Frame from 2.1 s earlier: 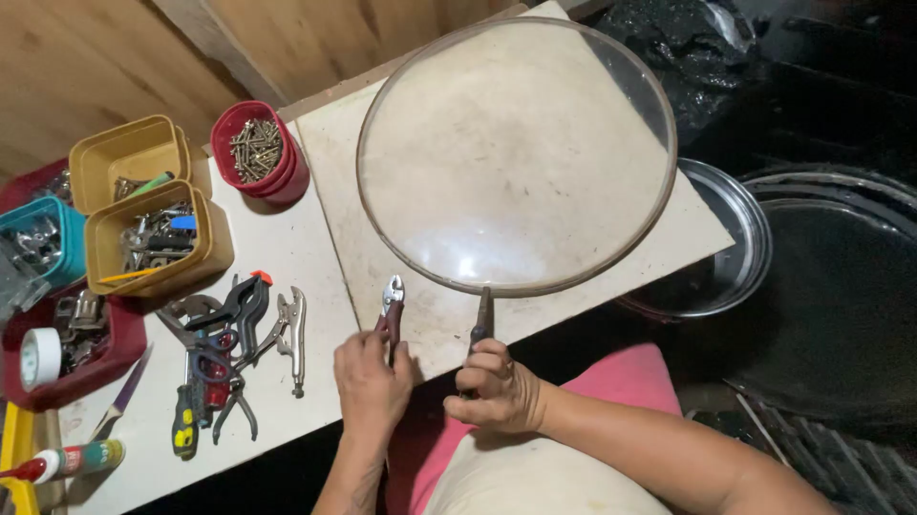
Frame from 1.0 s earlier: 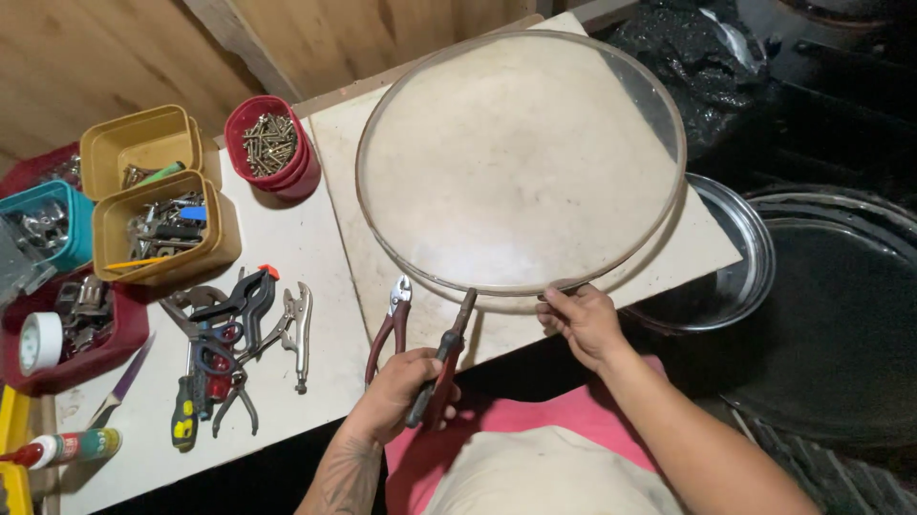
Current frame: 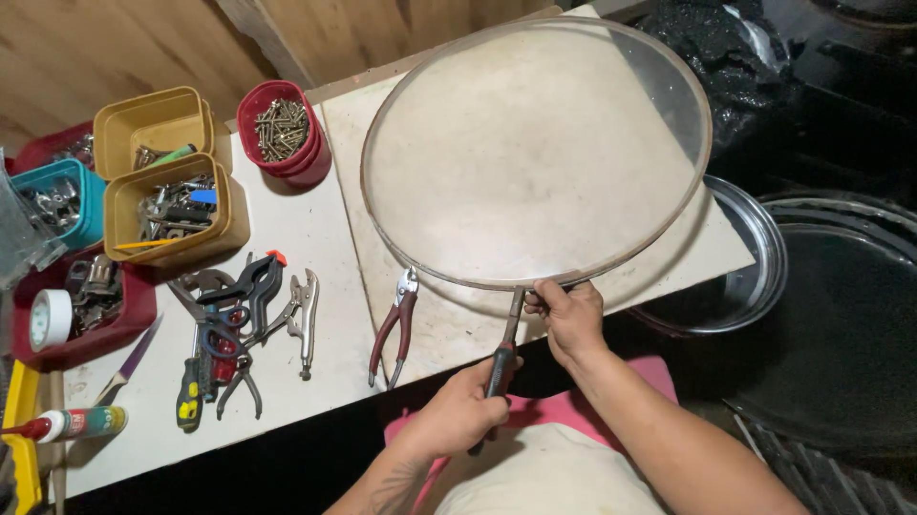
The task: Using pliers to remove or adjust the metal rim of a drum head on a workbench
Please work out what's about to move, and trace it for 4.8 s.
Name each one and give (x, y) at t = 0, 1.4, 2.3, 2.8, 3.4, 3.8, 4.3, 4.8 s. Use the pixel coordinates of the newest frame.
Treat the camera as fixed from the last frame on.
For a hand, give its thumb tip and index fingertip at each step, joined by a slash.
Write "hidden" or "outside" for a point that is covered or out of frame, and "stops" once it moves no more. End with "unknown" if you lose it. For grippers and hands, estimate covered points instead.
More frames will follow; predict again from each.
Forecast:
red-and-black-handled pliers: (503, 360) (508, 358) (506, 363) (507, 360) (508, 360) (509, 356) (511, 344) (518, 356)
left hand: (497, 409)/(524, 373) (510, 402)/(530, 382) (504, 397)/(525, 378) (513, 390)/(516, 383) (521, 371)/(503, 362) (516, 371)/(506, 341) (507, 357)/(501, 341) (403, 352)/(381, 339)
right hand: (536, 281)/(542, 285) (532, 283)/(529, 295) (532, 290)/(530, 298) (529, 294)/(531, 305) (540, 303)/(529, 306) (503, 462)/(508, 392) (488, 425)/(469, 420) (500, 430)/(501, 437)

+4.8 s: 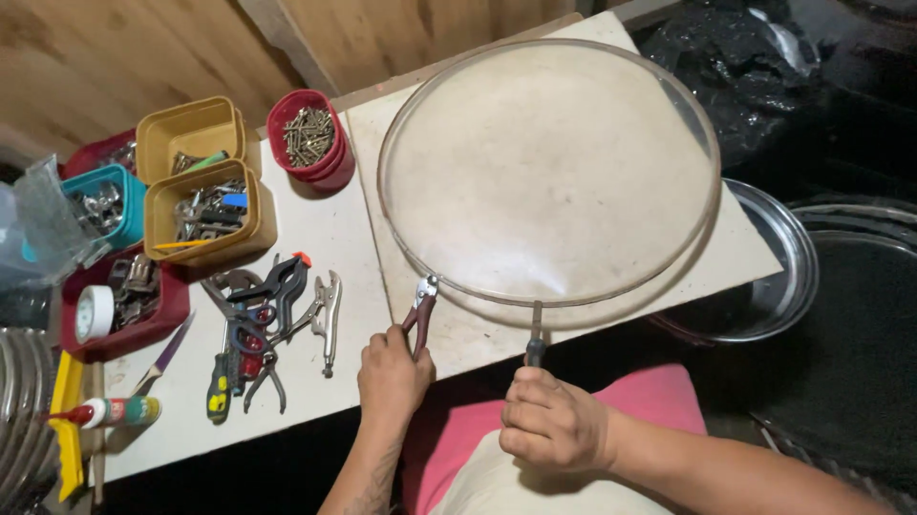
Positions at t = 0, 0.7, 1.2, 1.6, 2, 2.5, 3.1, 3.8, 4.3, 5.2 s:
maroon-handled diagonal cutters: (420, 318) (449, 359) (458, 356) (457, 356) (458, 356) (459, 355) (457, 356) (459, 357) (460, 355) (467, 356)
red-and-black-handled pliers: (534, 358) (558, 369) (568, 377) (563, 378) (561, 378) (554, 376) (544, 372) (541, 370) (537, 369) (532, 370)
left hand: (421, 353)/(400, 339) (443, 406)/(465, 367) (455, 391)/(475, 346) (453, 388)/(469, 379) (451, 391)/(474, 356) (454, 389)/(471, 378) (453, 391)/(472, 343) (453, 391)/(475, 347) (453, 393)/(474, 365) (460, 395)/(481, 350)
right hand: (515, 430)/(516, 437) (521, 449)/(549, 461) (537, 464)/(576, 483) (530, 465)/(571, 485) (526, 465)/(562, 479) (518, 466)/(548, 478) (506, 461)/(535, 475) (504, 458)/(538, 475) (501, 458)/(537, 475) (496, 453)/(526, 472)

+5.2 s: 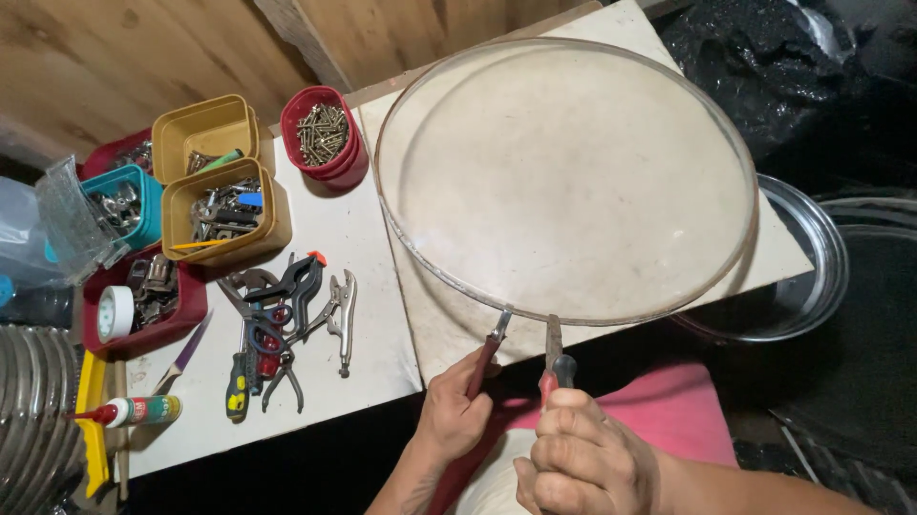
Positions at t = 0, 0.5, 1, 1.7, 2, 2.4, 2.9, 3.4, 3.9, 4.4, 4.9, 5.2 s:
clear drum head with metal rim: (566, 180) (571, 179) (571, 180) (573, 178) (579, 176) (589, 179) stops
maroon-handled diagonal cutters: (486, 359) (490, 363) (498, 364) (508, 363) (496, 365) (455, 351) (448, 345) (461, 351) (469, 352) (472, 354) (477, 358) (485, 360)
left hand: (478, 397)/(499, 352) (482, 397)/(503, 385) (492, 398)/(507, 389) (497, 400)/(512, 386) (491, 406)/(505, 388) (458, 389)/(455, 396) (444, 387)/(442, 390) (460, 388)/(451, 394) (466, 389)/(461, 397) (463, 394)/(468, 398) (468, 397)/(471, 402) (471, 404)/(484, 401)
right hand: (521, 464)/(552, 484) (510, 458)/(543, 480) (509, 458)/(539, 481) (506, 451)/(533, 476) (512, 454)/(523, 467) (519, 451)/(535, 468) (525, 452)/(530, 466) (523, 446)/(527, 459) (525, 443)/(528, 455) (519, 439)/(527, 452) stops

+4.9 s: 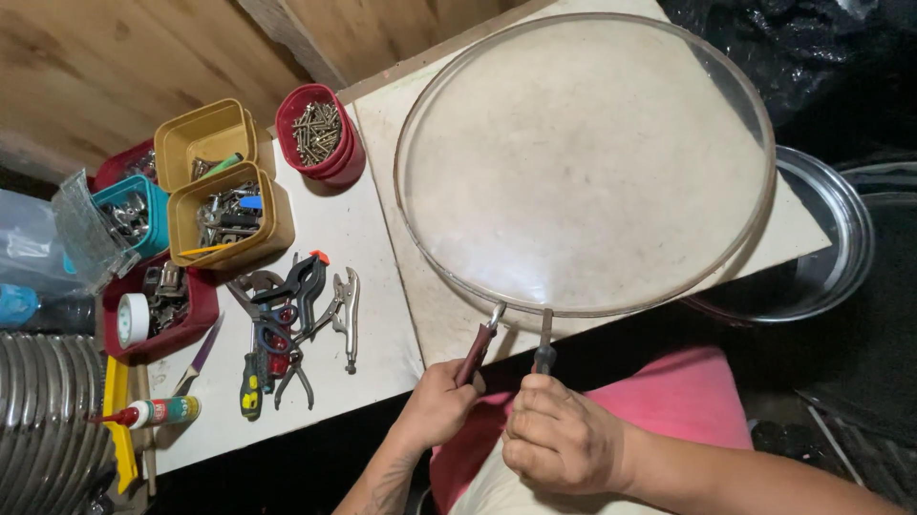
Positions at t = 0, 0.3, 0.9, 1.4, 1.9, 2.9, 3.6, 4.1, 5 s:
clear drum head with metal rim: (585, 162) (587, 165) (588, 163) (589, 160) (590, 162) (581, 155) (570, 151) stops
maroon-handled diagonal cutters: (476, 353) (483, 355) (488, 356) (495, 354) (504, 359) (439, 320) stops
red-and-black-handled pliers: (543, 363) (544, 364) (542, 364) (544, 362) (545, 361) (533, 348) (504, 356) (483, 355) (522, 376)
left hand: (470, 391)/(473, 396) (473, 399)/(487, 395) (481, 396)/(476, 399) (484, 396)/(494, 398) (499, 399)/(495, 402) (469, 343)/(471, 349) (506, 366)/(510, 378) (479, 369)/(488, 379) (515, 422)/(543, 390)
right hand: (515, 441)/(521, 452) (514, 434)/(521, 452) (512, 440)/(515, 448) (510, 429)/(515, 443) (512, 428)/(515, 442) (501, 420)/(493, 418) (560, 386)/(574, 363) (585, 292)/(582, 301) (572, 288)/(570, 297)

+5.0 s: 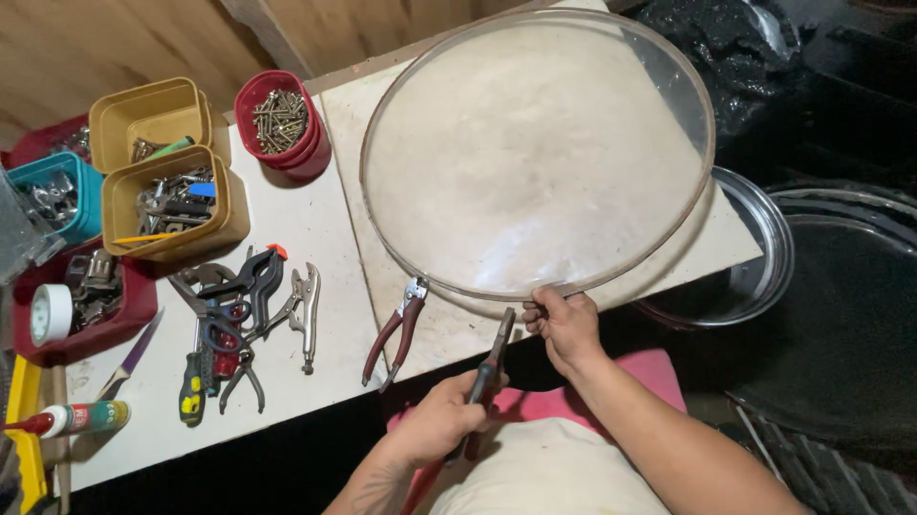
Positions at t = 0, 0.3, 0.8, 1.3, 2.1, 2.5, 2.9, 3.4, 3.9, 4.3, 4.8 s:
red-and-black-handled pliers: (487, 375) (497, 369) (510, 364) (513, 362) (524, 362) stops
left hand: (480, 420)/(507, 389) (495, 408)/(519, 382) (504, 396)/(530, 374) (517, 384)/(529, 379) (535, 373)/(533, 376) (544, 393)/(550, 374) (525, 389)/(542, 374) (524, 357)/(538, 368) (525, 350)/(531, 365) (533, 360)/(540, 365) (534, 356)/(540, 366)
right hand: (536, 290)/(533, 299) (536, 290)/(536, 302) (535, 290)/(554, 314) (536, 292)/(549, 317) (552, 300)/(550, 320) (550, 299)/(560, 319) (549, 298)/(560, 319) (548, 300)/(558, 324) (547, 300)/(553, 326) stops

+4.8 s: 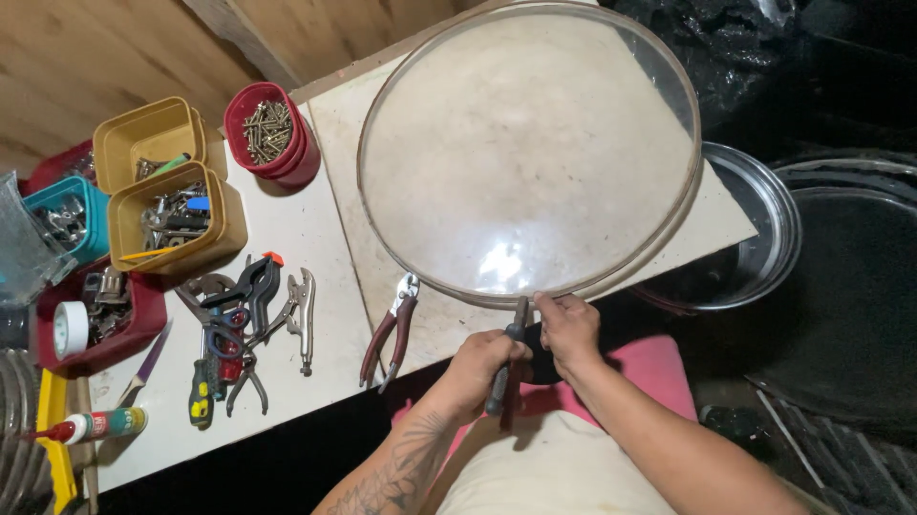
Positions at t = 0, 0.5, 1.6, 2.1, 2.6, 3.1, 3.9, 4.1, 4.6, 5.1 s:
clear drum head with metal rim: (529, 150) (525, 149) (524, 144) (489, 160) (490, 168) (488, 170) (480, 168) (480, 168) (478, 166) (487, 162)
maroon-handled diagonal cutters: (396, 322) (396, 322) (395, 318) (392, 363) (439, 361) (432, 357) (432, 351) (435, 352) (438, 348) (443, 349)
red-and-black-handled pliers: (509, 356) (510, 353) (510, 326) (511, 339) (499, 363) (535, 369) (505, 364) (502, 365) (493, 363) (496, 356)
left hand: (518, 349)/(526, 359) (518, 343)/(514, 353) (397, 337)/(380, 332) (419, 388)/(414, 386) (439, 397)/(454, 358) (434, 385)/(450, 354) (422, 387)/(446, 354) (427, 384)/(444, 376) (426, 379)/(447, 360) (433, 383)/(456, 348)
right hand: (537, 292)/(544, 322) (523, 417)/(540, 358) (481, 376)/(489, 389) (493, 405)/(517, 414) (485, 427)/(529, 440) (532, 447)/(596, 458) (502, 418)/(557, 429) (492, 420)/(554, 431) (491, 412)/(545, 420) (487, 402)/(543, 408)

